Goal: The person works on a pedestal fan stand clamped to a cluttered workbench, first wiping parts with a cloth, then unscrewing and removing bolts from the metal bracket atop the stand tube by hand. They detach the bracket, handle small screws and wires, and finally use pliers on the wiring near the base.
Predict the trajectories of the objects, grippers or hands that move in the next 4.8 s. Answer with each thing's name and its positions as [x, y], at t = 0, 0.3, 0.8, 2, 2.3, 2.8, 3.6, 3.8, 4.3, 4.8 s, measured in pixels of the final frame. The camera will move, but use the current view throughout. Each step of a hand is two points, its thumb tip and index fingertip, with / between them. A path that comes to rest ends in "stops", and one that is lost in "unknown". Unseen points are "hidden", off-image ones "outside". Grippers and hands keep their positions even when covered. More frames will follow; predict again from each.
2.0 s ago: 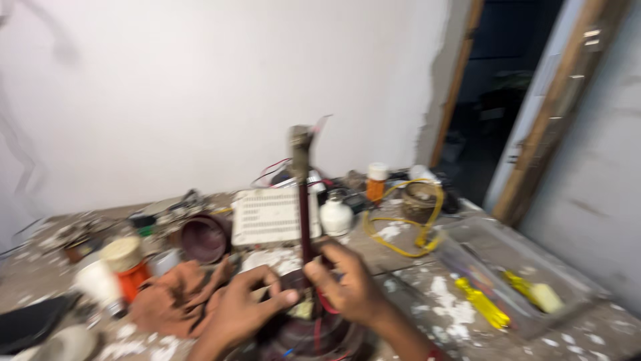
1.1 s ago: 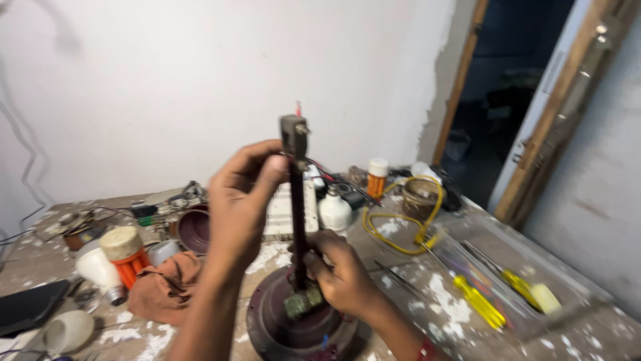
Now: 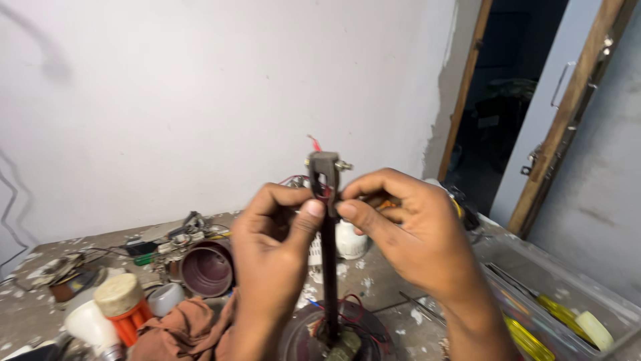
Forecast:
maroon fan motor with rod and metal bracket: [330, 296] [335, 292] [327, 296] [333, 269] [322, 261] [306, 261] [314, 263] [314, 269] [310, 274] [313, 276]
left hand: [319, 205]/[314, 204] [313, 217]/[311, 203] [312, 215]/[306, 201] [349, 290]/[348, 275] [334, 277]/[336, 262] [278, 201]/[278, 174] [286, 191]/[284, 171] [279, 187]/[282, 173] [285, 192]/[282, 181] [298, 194]/[296, 182]
right hand: [342, 207]/[342, 198] [346, 214]/[344, 220] [344, 205]/[339, 209] [352, 167]/[353, 178] [337, 173]/[347, 183] [312, 170]/[326, 181] [311, 180]/[316, 182] [308, 181]/[314, 184] [310, 180]/[310, 187] [326, 182]/[323, 189]

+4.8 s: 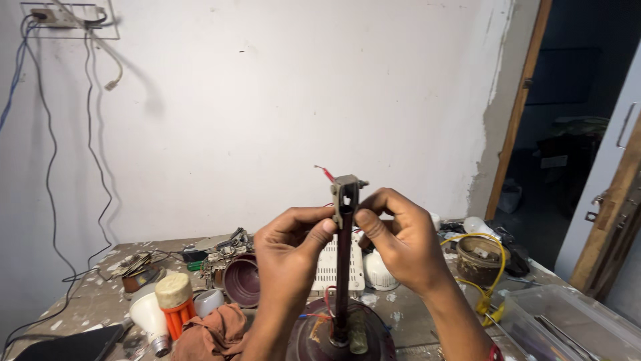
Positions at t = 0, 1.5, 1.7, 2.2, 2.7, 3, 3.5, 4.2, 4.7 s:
maroon fan motor with rod and metal bracket: [342, 301] [331, 303] [331, 302] [335, 305] [340, 307] [341, 304] [340, 328] [336, 337] outside
small metal nut: hidden hidden hidden [345, 221] [360, 227] [368, 228] hidden hidden hidden
left hand: [332, 222]/[332, 211] [316, 212]/[320, 206] [311, 215]/[314, 211] [313, 220]/[315, 213] [330, 226]/[330, 216] [340, 226]/[341, 216] [359, 226]/[354, 223] [361, 224]/[349, 226] [349, 219]/[353, 207]
right hand: [358, 213]/[356, 219] [342, 221]/[350, 215] [341, 223]/[348, 218] [344, 229]/[349, 216] [371, 231]/[370, 225] [369, 237]/[373, 223] [391, 226]/[383, 225] [386, 220]/[371, 217] [376, 219]/[371, 221]

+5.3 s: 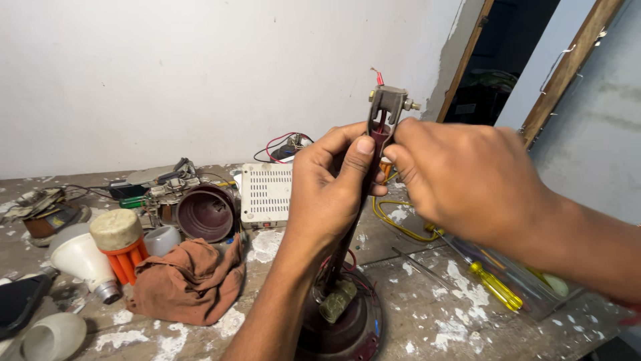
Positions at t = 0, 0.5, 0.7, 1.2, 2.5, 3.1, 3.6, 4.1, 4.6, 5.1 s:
maroon fan motor with rod and metal bracket: [335, 261] [339, 254] [337, 252] [337, 242] [355, 254] [354, 252] [356, 253] [353, 249] [343, 244] [344, 240]
small metal nut: hidden hidden hidden hidden hidden hidden [396, 166] [384, 157] [373, 148] hidden
left hand: [370, 137]/[386, 129] [365, 136]/[380, 126] [359, 136]/[373, 122] [339, 133]/[353, 125] [378, 157]/[379, 140] [365, 158]/[366, 146] [363, 159]/[365, 149] [365, 155]/[369, 148] [341, 140]/[346, 139] [332, 136]/[337, 137]
right hand: [390, 153]/[414, 154] [388, 147]/[389, 173] [379, 148]/[380, 161] [368, 161]/[374, 146] [401, 169]/[411, 163] [409, 151]/[390, 166] [396, 182]/[407, 152] [404, 162]/[396, 173] [383, 142]/[382, 132] [368, 138]/[365, 139]

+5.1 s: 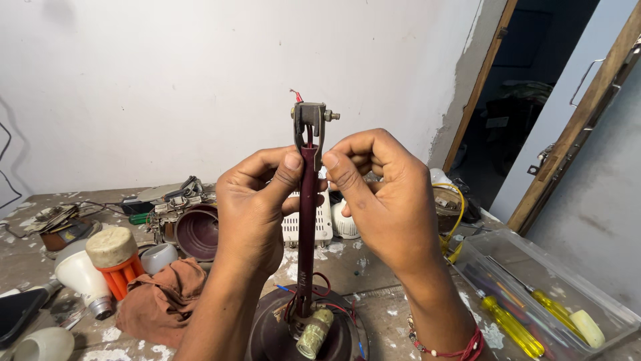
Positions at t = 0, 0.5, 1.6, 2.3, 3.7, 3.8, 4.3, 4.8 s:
left hand: [296, 155]/[306, 155] [299, 157]/[310, 159] [308, 156]/[318, 152] [308, 158]/[320, 154] [313, 160]/[324, 157] stops
right hand: [330, 156]/[332, 158] [330, 165]/[334, 166] [334, 165]/[343, 153] [338, 170]/[345, 157] [346, 168]/[348, 158] [349, 166]/[352, 159] [338, 179]/[342, 165] [349, 163]/[345, 171]

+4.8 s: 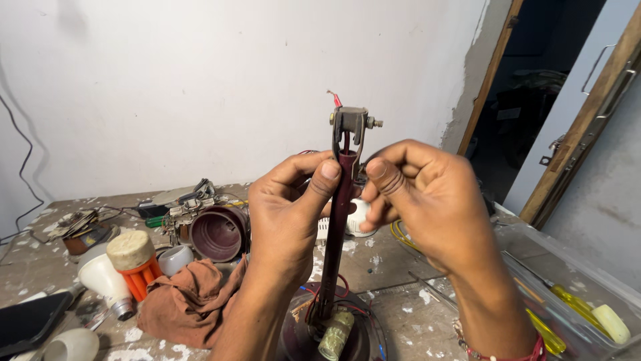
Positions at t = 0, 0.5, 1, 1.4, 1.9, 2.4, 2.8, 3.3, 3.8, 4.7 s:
maroon fan motor with rod and metal bracket: [330, 276] [330, 273] [330, 271] [330, 273] [331, 272] [332, 273] [332, 272] [331, 272] [329, 273] [322, 287]
small metal nut: [363, 168] [359, 169] [360, 171] [357, 171] [356, 168] [360, 168] [360, 170] [397, 160] [429, 190] [407, 217]
small metal washer: hidden hidden hidden hidden hidden hidden hidden [352, 167] [339, 162] [350, 165]
left hand: [331, 164]/[341, 159] [327, 164]/[333, 161] [329, 165]/[335, 161] [326, 164]/[332, 160] [322, 165]/[330, 160] [324, 162]/[330, 158] [325, 163]/[331, 158] [323, 164]/[331, 157] [309, 167]/[317, 162] [323, 163]/[328, 160]
right hand: [370, 162]/[364, 170] [361, 176]/[365, 156] [365, 173]/[369, 167] [361, 177]/[368, 156] [362, 180]/[364, 166] [364, 183]/[368, 164] [366, 180]/[368, 166] [400, 173]/[398, 150] [448, 200]/[439, 183] [418, 227]/[408, 212]

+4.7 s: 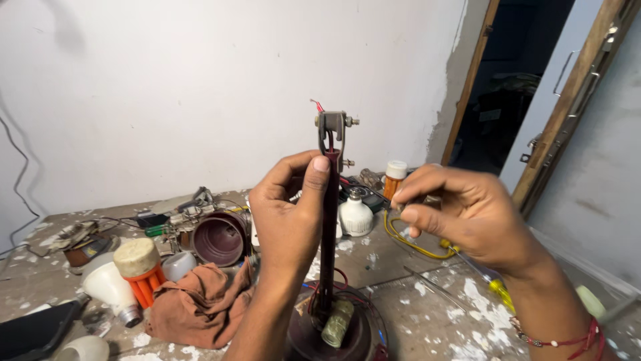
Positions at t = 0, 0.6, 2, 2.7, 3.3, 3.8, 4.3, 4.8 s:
maroon fan motor with rod and metal bracket: [327, 273] [341, 267] [345, 274] [352, 275] [336, 270] [346, 262] [341, 256] [335, 253]
small metal nut: [400, 208] [384, 251] hidden [393, 268] [393, 268] [393, 268] [393, 268] hidden
small metal washer: [347, 162] hidden [355, 180] [389, 175] [403, 261] [391, 269] hidden hidden
left hand: [323, 161]/[327, 159] [294, 166]/[325, 177] [313, 170]/[319, 170] [349, 173]/[343, 171] [322, 159]/[312, 152] [320, 164]/[308, 163] [326, 160]/[316, 153] [328, 161]/[322, 147]
right hand: [410, 215]/[401, 202] [387, 253]/[384, 244] [351, 196]/[359, 171] [393, 178]/[400, 165] [404, 265]/[405, 255] [396, 272]/[392, 262] [404, 237]/[403, 223] [348, 154]/[343, 143]

